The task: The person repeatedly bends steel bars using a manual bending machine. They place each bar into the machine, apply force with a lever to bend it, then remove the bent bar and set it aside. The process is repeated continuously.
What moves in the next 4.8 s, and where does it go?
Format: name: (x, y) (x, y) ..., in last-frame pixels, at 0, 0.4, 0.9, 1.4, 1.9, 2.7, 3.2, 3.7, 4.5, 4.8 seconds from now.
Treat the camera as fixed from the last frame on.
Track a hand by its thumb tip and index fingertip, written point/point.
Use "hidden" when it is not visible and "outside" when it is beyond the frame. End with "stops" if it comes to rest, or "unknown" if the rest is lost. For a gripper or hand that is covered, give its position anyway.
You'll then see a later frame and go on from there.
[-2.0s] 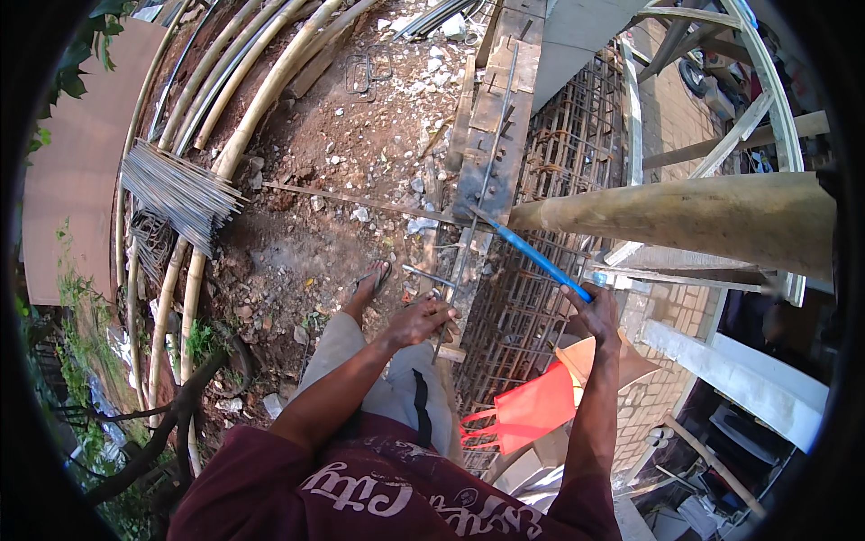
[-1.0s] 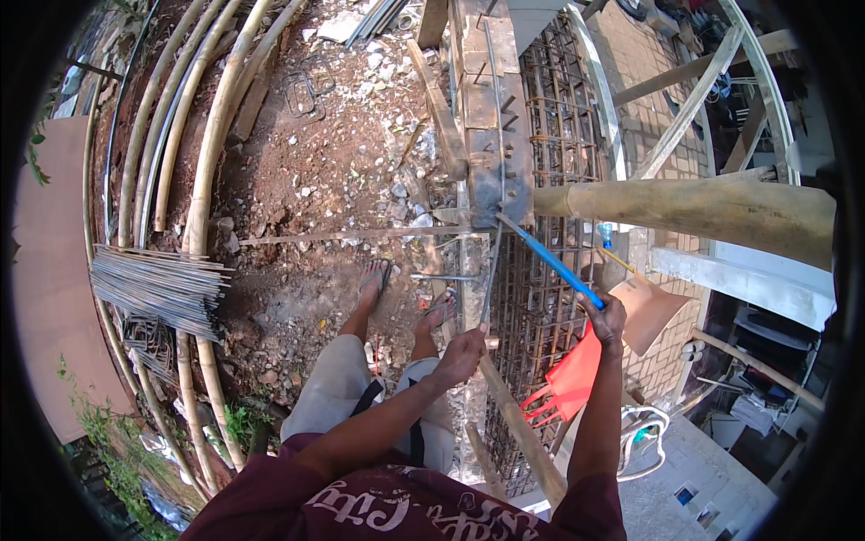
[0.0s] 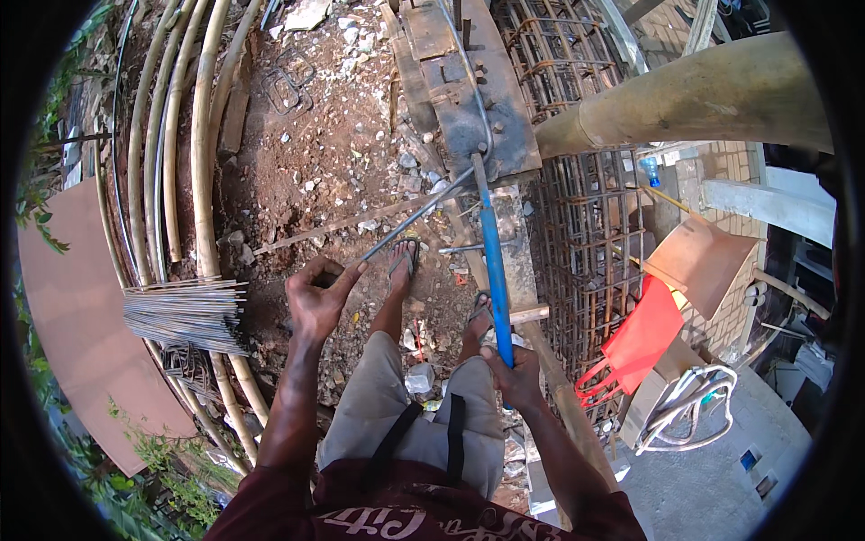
blue-handled bending lever: (495, 270) (461, 267) (558, 273) (570, 186) (532, 170) (579, 208) (572, 207) (508, 260) (502, 273) (492, 273)
thin steel bar: (487, 142) (499, 147) (495, 160) (487, 95) (487, 101) (469, 98) (469, 96) (480, 97) (474, 95) (482, 96)
left hand: (359, 267)/(344, 282) (333, 214)/(319, 217) (232, 300)/(209, 299) (302, 167)/(292, 160) (366, 127)/(351, 132) (346, 120)/(324, 129) (388, 154)/(354, 133) (430, 262)/(418, 288) (397, 248)/(387, 234) (379, 241)/(373, 225)
right hand: (480, 354)/(490, 374) (404, 333)/(410, 359) (515, 364)/(525, 364) (524, 293)/(542, 262) (514, 259)/(524, 240) (631, 240)/(643, 248) (617, 242)/(636, 253) (524, 304)/(531, 326) (495, 344)/(504, 360) (465, 357)/(475, 374)

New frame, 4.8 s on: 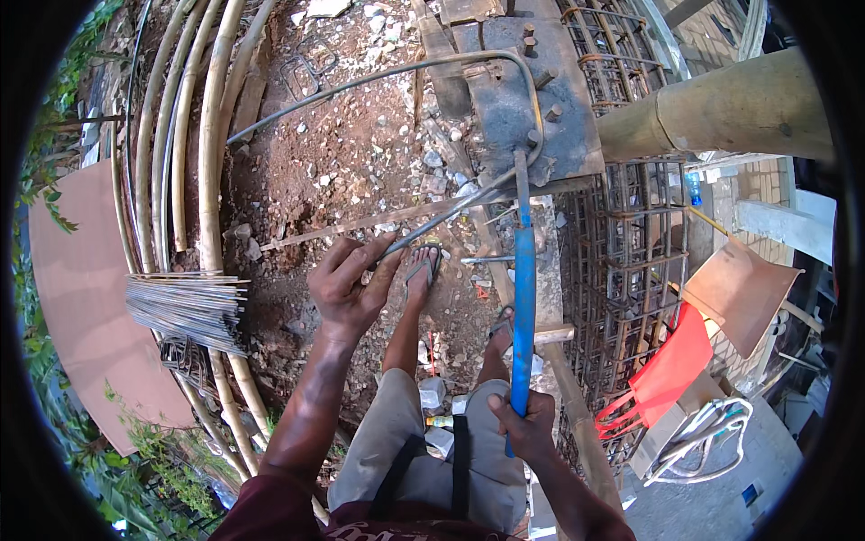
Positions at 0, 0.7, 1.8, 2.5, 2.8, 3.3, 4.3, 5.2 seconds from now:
blue-handled bending lever: (524, 298) (505, 294) (490, 294) (520, 331) (611, 263) (678, 134) (615, 159) (639, 216)
thin steel bar: (527, 78) (531, 80) (529, 73) (505, 97) outside outside outside outside
left hand: (389, 252)/(383, 231) (414, 186)/(397, 72) (413, 161)/(410, 73) (388, 233)/(398, 123) (274, 208)/(419, 111) outside outside/(433, 9) outside
right hand: (484, 396)/(492, 416) (448, 375)/(455, 403) (416, 351)/(415, 381) (488, 406)/(500, 421) (514, 364)/(530, 344) (586, 280)/(609, 287) (549, 218)/(566, 218) (698, 256)/(720, 267)

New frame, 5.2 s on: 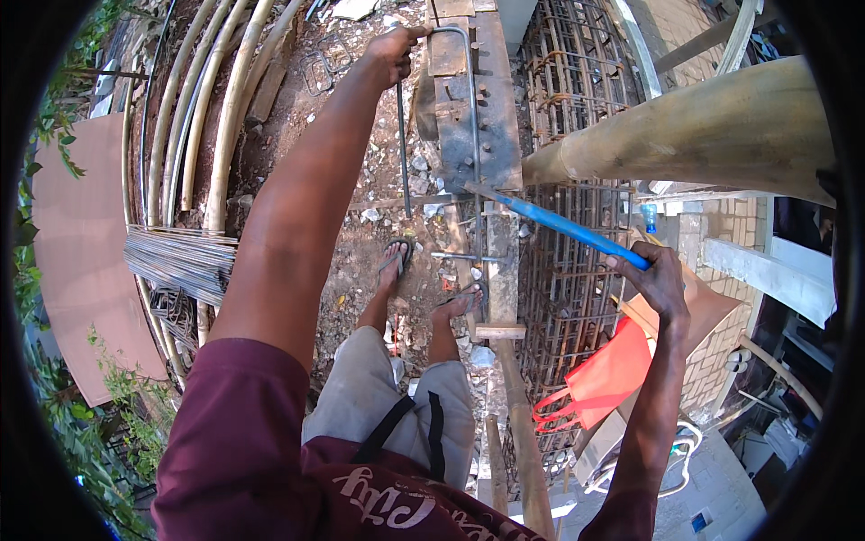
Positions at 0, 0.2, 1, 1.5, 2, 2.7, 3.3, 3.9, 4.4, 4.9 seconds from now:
blue-handled bending lever: (565, 227) (562, 227) (482, 262) (483, 283) (425, 255) (417, 261) (493, 295) (496, 311) (547, 274) (577, 236)
thin steel bar: (459, 32) (459, 31) (469, 34) (463, 31) (463, 30) (459, 32) (402, 13) (422, 132) (413, 120) (410, 117)
left hand: (433, 27)/(415, 41) (432, 28)/(414, 41) (435, 29)/(421, 35) (434, 25)/(422, 35) (425, 24)/(408, 35) (428, 29)/(412, 38) (364, 37)/(367, 56) (345, 170)/(351, 196) (342, 146)/(351, 159) (334, 145)/(342, 163)
right hand: (611, 263)/(635, 276) (604, 264)/(627, 278) (477, 318)/(483, 348) (465, 346)/(471, 365) (378, 312)/(381, 336) (380, 305)/(385, 328) (437, 347)/(436, 359) (447, 362)/(449, 381) (558, 330)/(572, 346) (604, 272)/(629, 282)

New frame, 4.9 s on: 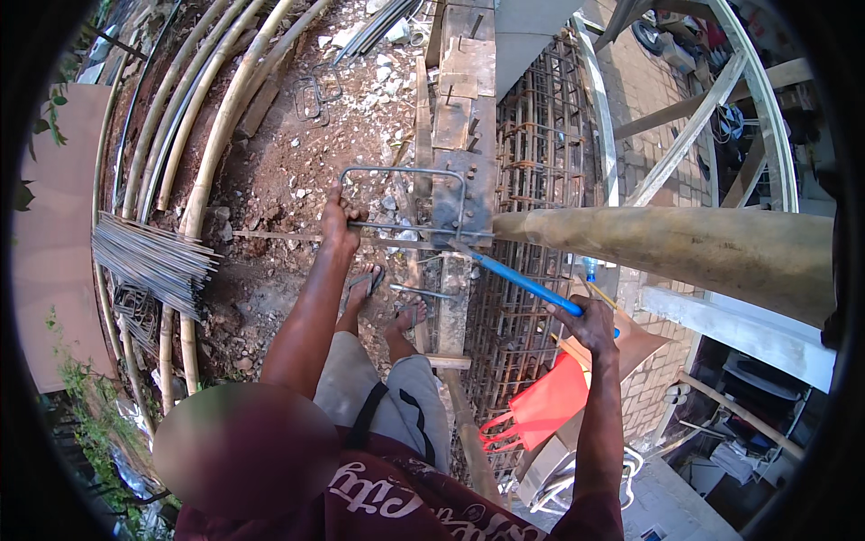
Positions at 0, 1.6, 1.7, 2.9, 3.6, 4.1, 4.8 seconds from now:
blue-handled bending lever: (527, 284) (426, 314) (424, 315) (435, 358) (471, 334) (520, 299) (514, 286)
thin steel bar: (403, 170) (413, 169) (414, 169) (443, 160) (469, 167) (463, 161) (461, 162)
left hand: (333, 183)/(339, 201) (366, 161)/(348, 172) (366, 162)/(348, 173) (441, 129)/(422, 122) (446, 112)/(434, 120) (440, 105)/(429, 117) (441, 103)/(418, 110)
right hand: (548, 313)/(568, 322) (408, 366)/(412, 375) (402, 366)/(407, 378) (394, 397)/(394, 411) (431, 376)/(431, 392) (542, 336)/(557, 352) (545, 322)/(567, 339)

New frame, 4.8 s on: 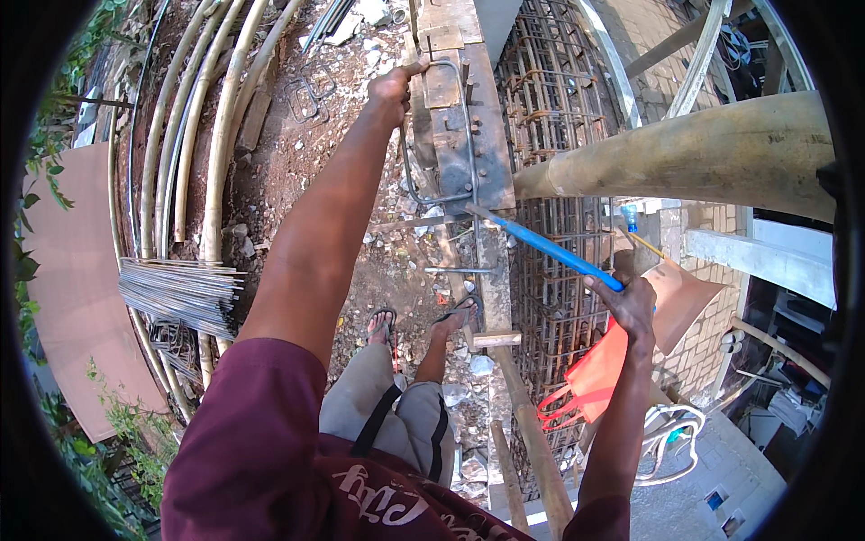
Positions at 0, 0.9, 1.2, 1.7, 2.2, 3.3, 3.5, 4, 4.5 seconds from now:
blue-handled bending lever: (551, 249) (483, 289) (435, 290) (441, 278) (484, 279) hidden hidden hidden (536, 294)
thin steel bar: (465, 122) (467, 123) (456, 127) (465, 127) (316, 71) hidden hidden hidden hidden
thin steel bar: hidden hidden hidden hidden hidden hidden hidden (334, 27) (424, 132)
left hand: (428, 64)/(405, 76) (427, 62)/(406, 73) (416, 65)/(402, 73) (423, 67)/(418, 81) (242, 65)/(256, 71) (357, 24)/(354, 24) (355, 28)/(355, 29) (325, 90)/(340, 80) (484, 287)/(497, 244)
right hand: (591, 284)/(618, 301) (474, 350)/(487, 368) (419, 337)/(422, 353) (413, 324)/(413, 340) (437, 258)/(445, 279) (419, 117)/(437, 141) (415, 114)/(434, 138) (390, 157)/(410, 180) (508, 318)/(516, 335)

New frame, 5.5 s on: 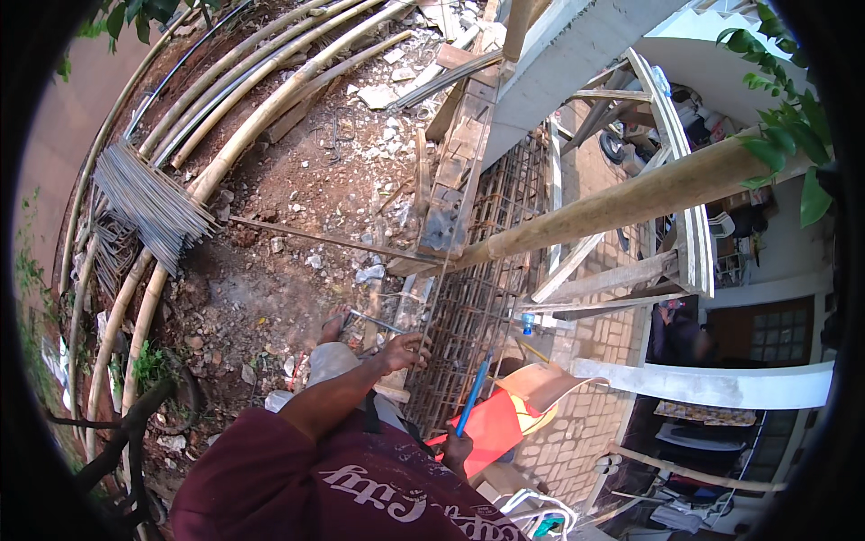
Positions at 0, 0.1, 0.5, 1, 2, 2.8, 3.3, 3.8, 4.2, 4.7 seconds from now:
blue-handled bending lever: (473, 396) (468, 394) (449, 395) (450, 389) (462, 360) (484, 284) (472, 294) (426, 310) (424, 309) (399, 316)
thin steel bar: (447, 257) (447, 255) (443, 250) (442, 241) (442, 240) (440, 236) (442, 228) (444, 237) (440, 235) (435, 249)
left hand: (422, 361)/(430, 342) (422, 362)/(431, 344) (431, 356)/(431, 353) (425, 339)/(423, 343) (422, 335)/(418, 342) (418, 338)/(413, 348) (409, 334)/(408, 353) (359, 294)/(342, 310) (351, 285)/(328, 296) (337, 257)/(322, 260)
right hand: (449, 423)/(446, 437) (445, 423)/(443, 437) (433, 430)/(434, 440) (433, 429)/(434, 441) (448, 402)/(450, 408) (503, 302)/(514, 315) (489, 317)/(501, 335) (429, 330)/(427, 356) (418, 342)/(415, 364) (372, 344)/(376, 363)

